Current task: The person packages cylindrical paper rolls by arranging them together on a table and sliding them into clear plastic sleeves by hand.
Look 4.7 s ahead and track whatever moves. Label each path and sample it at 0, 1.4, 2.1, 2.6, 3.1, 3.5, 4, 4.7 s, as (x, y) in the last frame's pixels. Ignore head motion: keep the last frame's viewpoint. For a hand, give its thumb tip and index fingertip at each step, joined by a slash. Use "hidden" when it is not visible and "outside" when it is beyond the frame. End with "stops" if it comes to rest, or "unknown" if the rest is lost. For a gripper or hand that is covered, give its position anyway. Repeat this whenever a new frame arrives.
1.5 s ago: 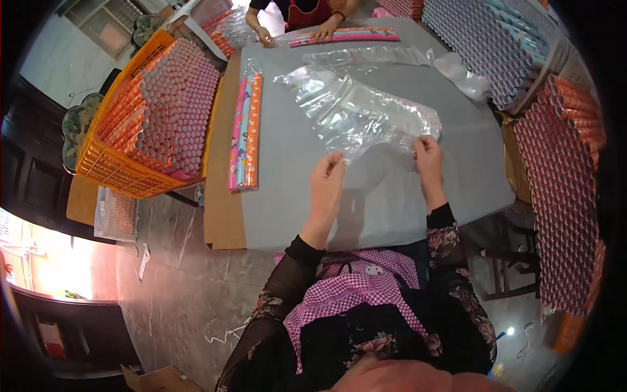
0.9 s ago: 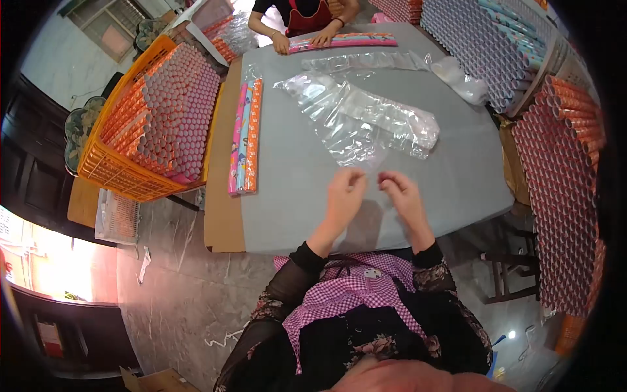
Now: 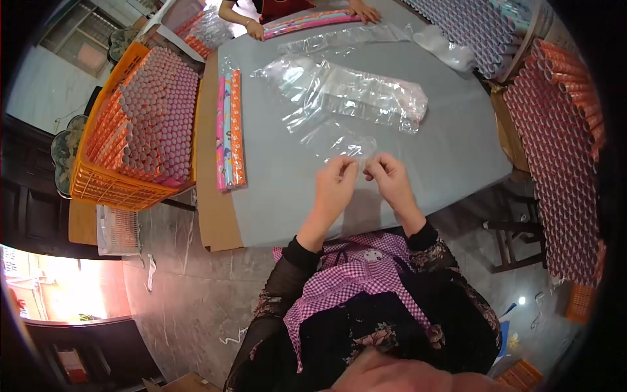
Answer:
clear plastic sleeve: (325, 135) (313, 133) (300, 129) (306, 146) (317, 135) (320, 138) (307, 128) (307, 128)
left hand: (354, 166)/(354, 164) (335, 160)/(337, 161) (348, 166)/(349, 160) (346, 166)/(343, 157) (330, 164)/(327, 157) (317, 161)/(315, 154) (215, 171)/(216, 169) (172, 176)/(173, 185)
right hand: (368, 163)/(367, 169) (369, 169)/(371, 171) (375, 164)/(375, 165) (392, 158)/(391, 162) (410, 147)/(409, 142) (412, 145)/(412, 136) (369, 168)/(364, 166) (360, 184)/(353, 180)

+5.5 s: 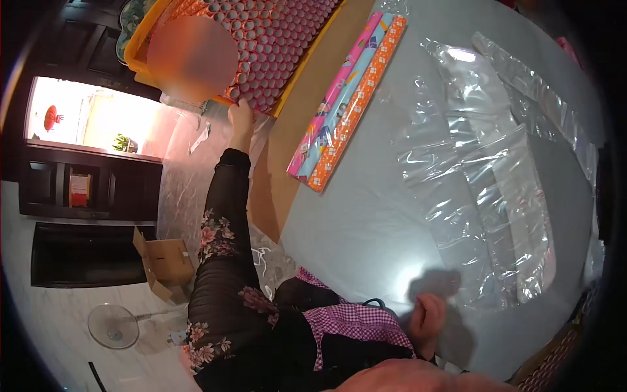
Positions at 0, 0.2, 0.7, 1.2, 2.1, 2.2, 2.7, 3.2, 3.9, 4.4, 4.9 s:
pink patterned paper roll: hidden hidden hidden hidden hidden hidden (266, 58) (262, 59) (276, 59) (377, 137) (376, 316)
left hand: (242, 97)/(247, 107) (242, 98)/(246, 109) (261, 71)/(259, 70) (257, 67)/(252, 64) (259, 64)/(257, 65) (264, 66)/(263, 66) (290, 74)/(290, 71) (246, 63)/(269, 78) (300, 45)/(310, 50) (427, 157)/(428, 165) (370, 365)/(361, 368)
right hand: (421, 303)/(420, 298) (421, 305)/(420, 298) (419, 306)/(419, 300) (421, 304)/(420, 301) (419, 307)/(420, 302) (419, 306)/(421, 301) (426, 304)/(425, 302) (425, 305)/(425, 302) (424, 307)/(423, 302) (422, 347)/(418, 343) (411, 384)/(425, 363)

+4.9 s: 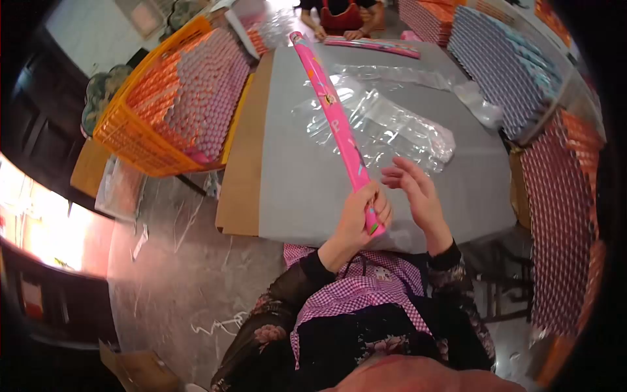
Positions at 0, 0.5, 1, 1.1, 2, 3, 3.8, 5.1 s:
pink patterned paper roll: (338, 122) (418, 131) (437, 141) (426, 142) (415, 187) (415, 184) (409, 169) (408, 185)
left hand: (372, 182)/(373, 198) (411, 240)/(405, 242) (404, 230)/(403, 208) (376, 206)/(371, 184) (333, 195)/(334, 188) (333, 193)/(333, 187) (333, 176)/(333, 169) (329, 182)/(330, 175)
right hand: (406, 173)/(398, 162) (415, 65)/(405, 74) (386, 59)/(388, 48) (375, 115)/(383, 100) (347, 202)/(348, 192) (381, 189)/(381, 179) (401, 174)/(398, 160) (516, 57)/(517, 53)

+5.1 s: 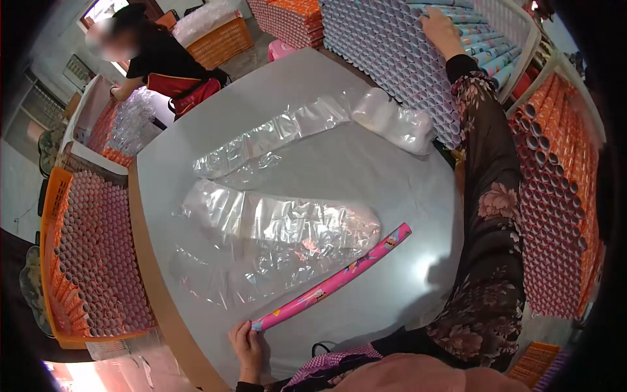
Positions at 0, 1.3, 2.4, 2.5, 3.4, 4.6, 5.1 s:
pink patterned paper roll: (338, 281) (336, 282) (337, 281) (336, 279) (316, 298) (302, 305) (303, 300)
light blue patterned paper roll: hidden hidden hidden (456, 23) (466, 369) (311, 316) (315, 313)
right hand: (430, 24)/(429, 17) (425, 25)/(412, 7) (423, 25)/(424, 22) (413, 32)/(413, 26) (501, 370)/(508, 391) (264, 337)/(254, 334) (308, 317)/(297, 307)

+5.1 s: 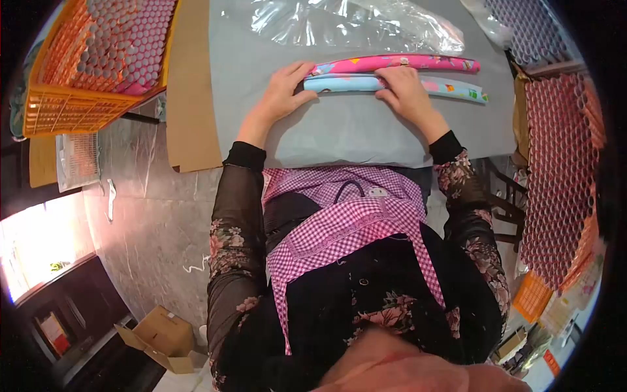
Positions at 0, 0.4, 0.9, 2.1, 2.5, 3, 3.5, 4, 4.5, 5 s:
pink patterned paper roll: (394, 62) (398, 62) (393, 61) (393, 59) (390, 65) (390, 64) (389, 61) (388, 64) (375, 53) hidden
light blue patterned paper roll: (397, 84) (397, 79) (393, 75) (395, 73) (392, 77) (393, 76) (393, 73) (391, 75) (379, 68) (312, 83)
left hand: (314, 94)/(315, 64) (311, 94)/(311, 63) (312, 94)/(311, 65) (315, 92)/(312, 67) (314, 94)/(310, 71) (314, 95)/(312, 71) (313, 93)/(310, 68) (313, 96)/(309, 71) (308, 95)/(304, 72) (308, 95)/(303, 74)
right hand: (380, 93)/(379, 72) (407, 86)/(407, 70) (406, 81)/(404, 67) (387, 81)/(379, 50) (385, 85)/(372, 57) (389, 85)/(378, 55) (387, 83)/(377, 54) (387, 87)/(378, 57) outside (83, 52)/(91, 51)

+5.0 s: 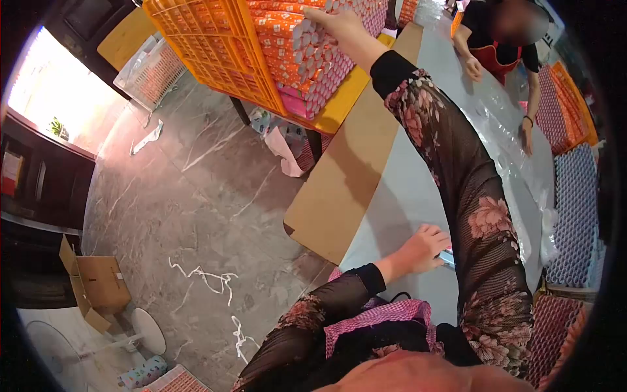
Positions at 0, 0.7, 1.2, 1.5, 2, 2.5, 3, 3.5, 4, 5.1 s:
pink patterned paper roll: hidden hidden hidden (470, 257) (465, 253) (496, 272) (491, 271) stops
light blue patterned paper roll: (448, 258) (449, 259) (450, 259) (465, 268) (463, 266) (491, 282) (484, 279) stops
orange floral paper roll: hidden hidden (279, 12) (300, 13) (303, 14) (403, 50) (478, 241) (461, 299) (463, 279) (472, 280)
left hand: (438, 262)/(448, 248) (441, 260)/(450, 245) (439, 260)/(450, 245) (438, 261)/(451, 244) (439, 263)/(450, 247) (443, 265)/(453, 248) (439, 261)/(446, 244) (440, 258)/(452, 241) (439, 254)/(449, 238) (431, 276)/(450, 245)
right hand: (308, 13)/(313, 21) (304, 5)/(310, 9) (310, 10)/(312, 9) (342, 11)/(342, 5) (336, 32)/(322, 21) (483, 123)/(474, 101) (504, 315)/(509, 300) (490, 355)/(493, 343) (502, 322)/(504, 311) (507, 299)/(510, 289)

